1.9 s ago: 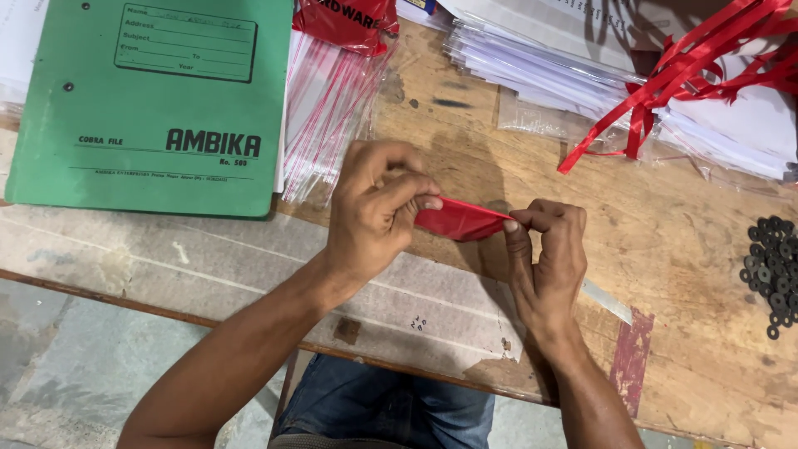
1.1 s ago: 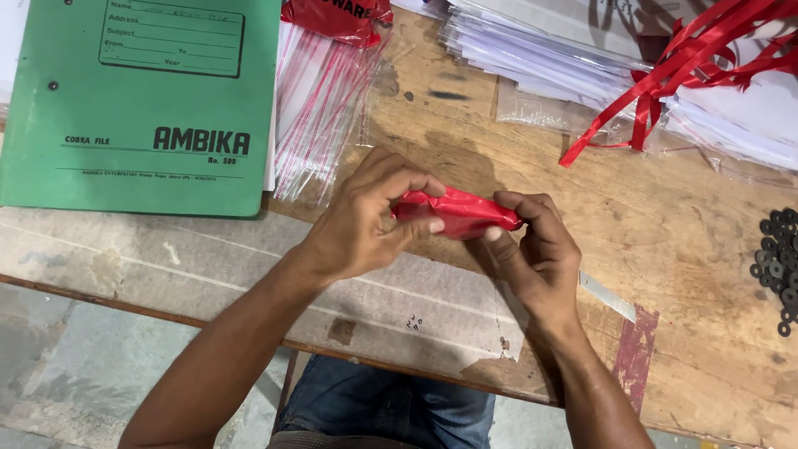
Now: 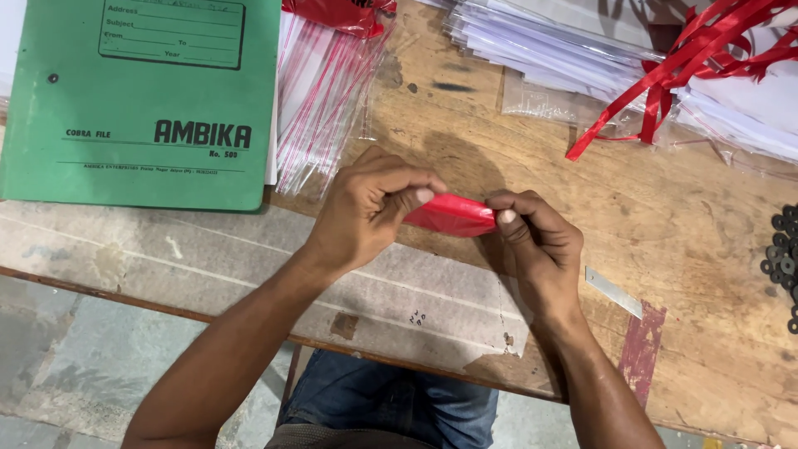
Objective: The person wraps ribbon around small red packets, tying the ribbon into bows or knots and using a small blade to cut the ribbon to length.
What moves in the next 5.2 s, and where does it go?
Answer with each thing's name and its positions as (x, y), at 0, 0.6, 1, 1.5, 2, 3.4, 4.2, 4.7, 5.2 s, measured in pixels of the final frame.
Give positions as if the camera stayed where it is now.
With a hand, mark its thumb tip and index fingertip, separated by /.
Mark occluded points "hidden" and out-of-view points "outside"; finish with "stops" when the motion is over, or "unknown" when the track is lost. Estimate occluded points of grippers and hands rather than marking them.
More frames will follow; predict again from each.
small red plastic packet: (450, 215) (447, 222) (445, 253) (441, 256) (429, 260) (455, 274) (456, 271) (449, 285) (442, 284)
left hand: (431, 197)/(437, 186) (430, 233)/(422, 224) (426, 273)/(410, 266) (425, 258)/(395, 262) (419, 261)/(411, 225) (436, 292)/(446, 259) (431, 279)/(408, 282) (439, 302)/(450, 260) (421, 298)/(437, 269)
right hand: (503, 215)/(490, 206) (465, 242)/(475, 231) (462, 280)/(469, 271) (468, 256)/(478, 257) (432, 273)/(440, 246) (466, 273)/(463, 252) (477, 272)/(475, 264) (463, 281)/(462, 273) (465, 286)/(457, 260)

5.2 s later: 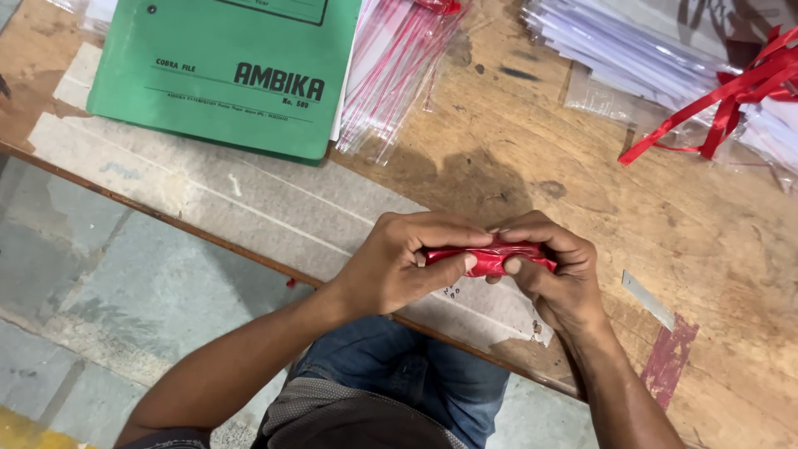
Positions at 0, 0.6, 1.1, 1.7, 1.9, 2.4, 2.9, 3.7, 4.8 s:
small red plastic packet: (489, 258) (503, 214) (527, 230) (509, 221) (503, 219) (502, 222) (506, 217) (515, 211) (514, 213)
left hand: (470, 265)/(490, 240) (497, 216)/(514, 193) (520, 243)/(534, 213) (499, 229)/(488, 217) (491, 228)/(479, 218) (483, 203)/(487, 171) (505, 191)/(497, 173) (509, 188)/(485, 176) (483, 177)/(503, 179)
right hand: (509, 267)/(506, 239) (577, 266)/(584, 165) (524, 246)/(534, 211) (517, 236)/(517, 216) (514, 230)/(525, 221) (536, 226)/(565, 199) (553, 212)/(565, 208) (559, 209)/(581, 208) (585, 226)/(574, 214)

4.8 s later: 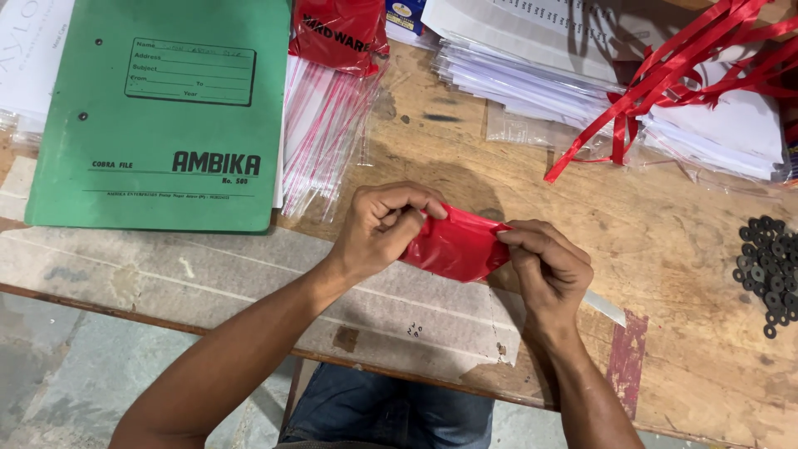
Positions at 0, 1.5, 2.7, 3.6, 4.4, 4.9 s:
small red plastic packet: (454, 244) (452, 242) (444, 243) (446, 231) stops
left hand: (420, 217)/(437, 216) (421, 214)/(438, 212) (428, 221)/(434, 207) (431, 215)/(438, 196) (418, 209)/(433, 206) (427, 207)/(437, 186)
right hand: (516, 245)/(505, 236) (507, 243)/(495, 235) (487, 234)/(491, 229) (487, 226)/(489, 203) (510, 236)/(496, 224) (495, 225)/(497, 202)

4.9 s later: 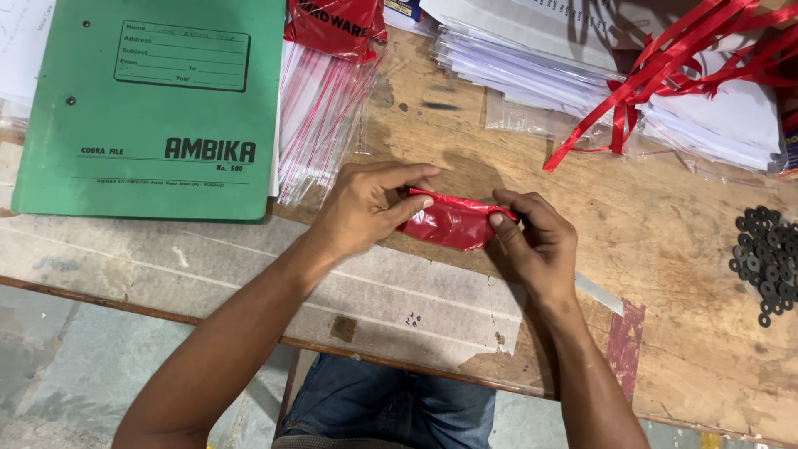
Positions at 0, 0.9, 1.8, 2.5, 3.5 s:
left hand: (427, 200)/(437, 179) (419, 204)/(434, 200) (423, 227)/(417, 218) (435, 237)/(441, 228) (438, 248)/(440, 226)
right hand: (495, 219)/(497, 196) (505, 237)/(493, 220) (472, 250)/(484, 233) (475, 245)/(483, 232) (463, 237)/(468, 208)

